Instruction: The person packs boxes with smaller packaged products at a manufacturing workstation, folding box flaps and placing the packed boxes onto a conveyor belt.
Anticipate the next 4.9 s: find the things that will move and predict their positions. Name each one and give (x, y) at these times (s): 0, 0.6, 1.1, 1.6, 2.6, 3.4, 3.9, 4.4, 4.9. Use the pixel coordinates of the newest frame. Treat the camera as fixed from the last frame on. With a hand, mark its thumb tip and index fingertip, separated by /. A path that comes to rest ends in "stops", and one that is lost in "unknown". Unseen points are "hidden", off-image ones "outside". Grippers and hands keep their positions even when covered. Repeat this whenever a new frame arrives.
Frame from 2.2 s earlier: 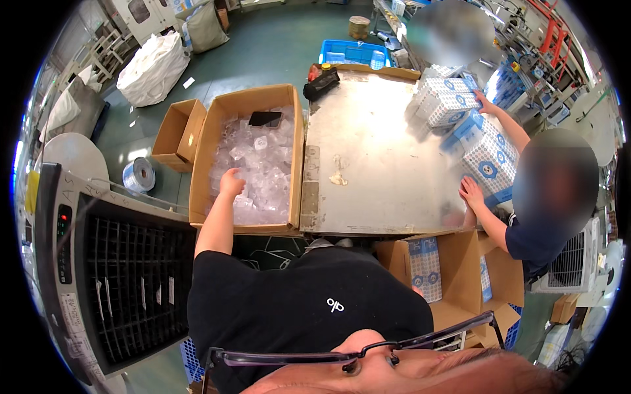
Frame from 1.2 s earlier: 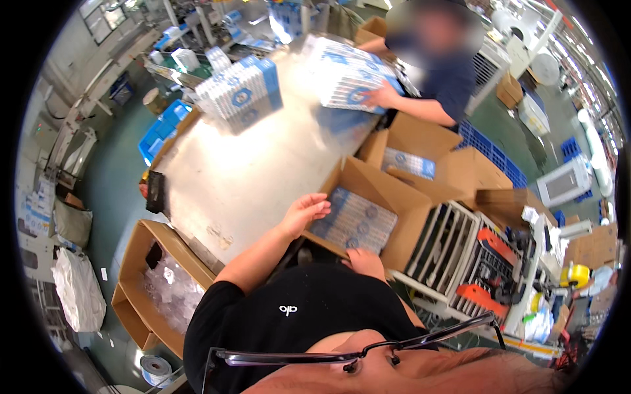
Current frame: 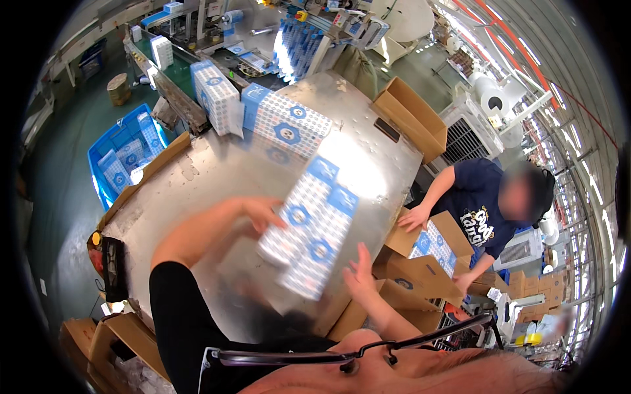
brown cardboard carton: (385, 313) (385, 313) (385, 313) (385, 313) (396, 333) (408, 329) (472, 333) (485, 337) (485, 358)
blue and white tissue pack: (320, 242) (342, 229) (309, 309) (444, 274) (390, 309) hidden hidden hidden hidden
blue and white tissue pack: (299, 210) (309, 225) (273, 319) (389, 300) (390, 333) hidden hidden hidden hidden
blue and white tissue pack: (217, 97) (255, 185) (236, 339) (354, 374) (378, 350) hidden hidden hidden hidden
left hand: (283, 225)/(284, 209) (293, 215)/(283, 200) (228, 314)/(232, 309) (334, 369)/(335, 334) (347, 359)/(361, 322) (358, 329)/(359, 304) (433, 329)/(435, 316) (449, 335)/(455, 320) (373, 350)/(371, 343)
right hand: (345, 271)/(353, 250) (319, 243)/(329, 218) (308, 319)/(301, 310) (409, 339)/(408, 319) (418, 322)/(421, 314) (390, 343)/(403, 324) (446, 331)/(457, 323) (451, 338)/(459, 335) outside

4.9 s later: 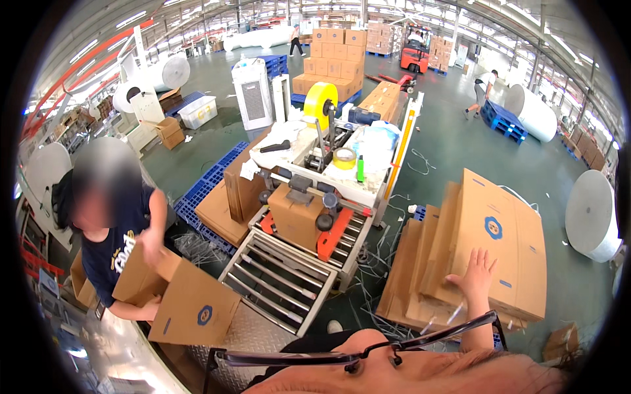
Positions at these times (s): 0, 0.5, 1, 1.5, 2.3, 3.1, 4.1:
brown cardboard carton: (498, 246) (507, 279) (323, 352) (267, 385) (253, 361) (263, 343) (231, 377)
left hand: (297, 345)/(291, 343) (297, 347)/(284, 327) (228, 374)/(229, 371) (208, 393)/outside (217, 390)/(186, 382) (262, 369)/(242, 361) outside
right hand: (447, 279)/(471, 251) (457, 303)/(459, 296) (331, 364)/(330, 349) (299, 366)/(282, 367) (262, 319)/(238, 308) (283, 308)/(267, 296) (280, 386)/(275, 384)

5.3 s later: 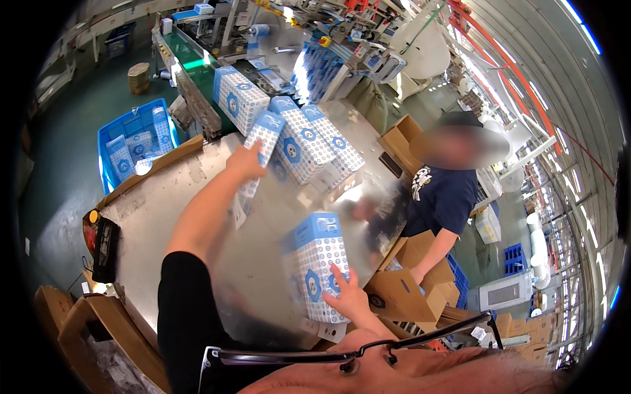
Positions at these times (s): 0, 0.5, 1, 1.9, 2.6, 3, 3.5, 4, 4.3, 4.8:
brown cardboard carton: hidden (364, 349) (364, 349) (364, 349) (387, 339) (368, 333) (354, 334) (365, 329) stops
blue and white tissue pack: (320, 266) (332, 247) (323, 278) (458, 327) (374, 325) (380, 325) (362, 328) hidden hidden hidden
blue and white tissue pack: (256, 156) (297, 242) (292, 274) (406, 326) (385, 352) (385, 352) (385, 352) hidden hidden hidden
blue and white tissue pack: (240, 98) (262, 139) (256, 267) (362, 373) (385, 366) (385, 366) (385, 366) hidden hidden hidden
left hand: (268, 179)/(262, 142) (299, 152)/(290, 135) (276, 295)/(273, 280) (330, 376)/(344, 340) (364, 378)/(376, 361) (350, 383)/(353, 378) (328, 375)/(333, 368) (221, 368)/(215, 365) (147, 388)/(141, 389) (182, 374)/(160, 372)
right hand: (325, 296)/(337, 265) (306, 268)/(319, 248) (299, 313)/(305, 286) (425, 353)/(406, 335) (374, 333)/(379, 311) (352, 321)/(359, 305) (331, 326)/(339, 309) (342, 204)/(332, 195) (306, 244)/(300, 233) (293, 314)/(290, 298)

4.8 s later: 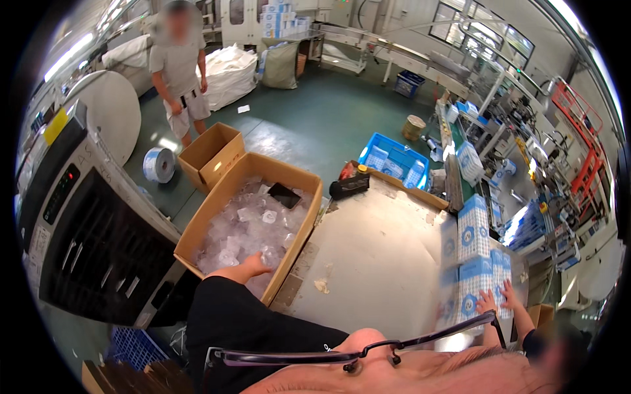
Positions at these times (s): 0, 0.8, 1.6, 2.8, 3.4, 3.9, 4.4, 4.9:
blue and white tissue pack: hidden hidden (470, 281) (461, 246) (420, 279) (408, 270) (373, 284) (422, 292)
blue and white tissue pack: hidden hidden (484, 221) (484, 221) (478, 243) (437, 284) (395, 302) (447, 326)
blue and white tissue pack: hidden hidden (496, 266) (496, 266) (497, 270) (469, 288) (424, 310) (470, 355)
small clear plastic hooks: (268, 259) (243, 247) (390, 375) hidden hidden hidden hidden hidden
left hand: (270, 272)/(258, 254) (246, 240)/(248, 239) (376, 367)/(384, 369) (477, 251)/(481, 244) (440, 291)/(446, 284) (409, 265)/(423, 278) (389, 274)/(393, 272) (387, 310)/(415, 291)
right hand: (382, 334)/(392, 326) (357, 370)/(376, 363) (402, 387)/(398, 383) outside (479, 311)/(495, 289) (469, 293)/(478, 292) (410, 329)/(392, 328) (395, 363)/(413, 352)

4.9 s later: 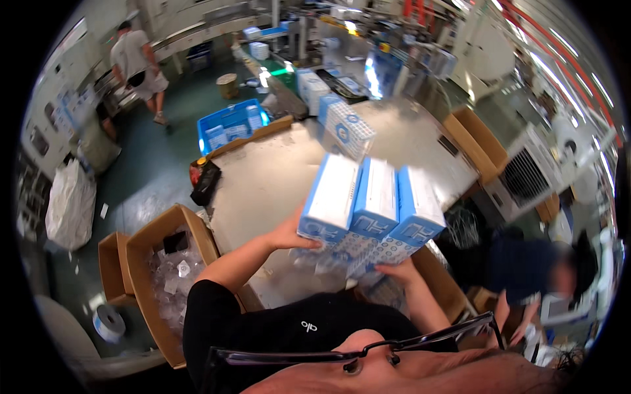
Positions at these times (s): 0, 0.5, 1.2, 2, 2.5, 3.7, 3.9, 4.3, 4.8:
brown cardboard carton: (414, 284) (414, 284) (403, 292) (406, 292) (412, 305) (500, 359) (496, 378) stops
blue and white tissue pack: (327, 202) (394, 316) (383, 309) hidden hidden hidden hidden hidden hidden
blue and white tissue pack: (373, 207) (428, 314) (400, 298) hidden hidden hidden hidden hidden hidden
blue and white tissue pack: (414, 212) (472, 321) (425, 292) hidden hidden hidden hidden hidden hidden
left hand: (315, 245)/(320, 209) (366, 337)/(366, 326) (380, 277)/(384, 259) (373, 321)/(389, 313) (379, 300)/(388, 275) (475, 352)/(485, 339) (457, 362)/(469, 356) (398, 327)/(400, 324) (441, 392)/(459, 391)
right hand: (375, 268)/(378, 245) (458, 329)/(463, 302) (391, 318)/(412, 286) (421, 302)/(431, 290) (405, 323)/(424, 314) (472, 360)/(481, 359) (443, 388)/(453, 387) outside outside

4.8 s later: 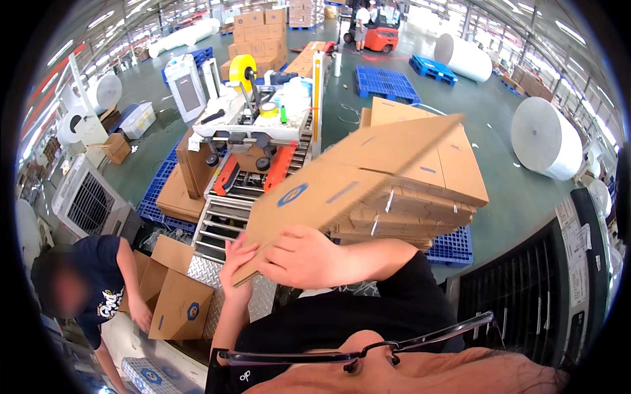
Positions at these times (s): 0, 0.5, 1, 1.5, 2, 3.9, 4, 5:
brown cardboard carton: (340, 187) (250, 304) (236, 294) (226, 247) (229, 267) (181, 358) stops
left hand: (254, 265)/(241, 248) (188, 350)/(178, 354) (188, 331)/(158, 330) (255, 300)/(242, 288) (232, 304)/(211, 301) outside outside (236, 393)/outside
right hand: (280, 261)/(270, 254) (274, 287)/(265, 285) (235, 286)/(223, 287) (254, 269)/(233, 267) (243, 240)/(230, 231) (226, 329)/(218, 329) (224, 330)/(215, 330) outside/(202, 388)

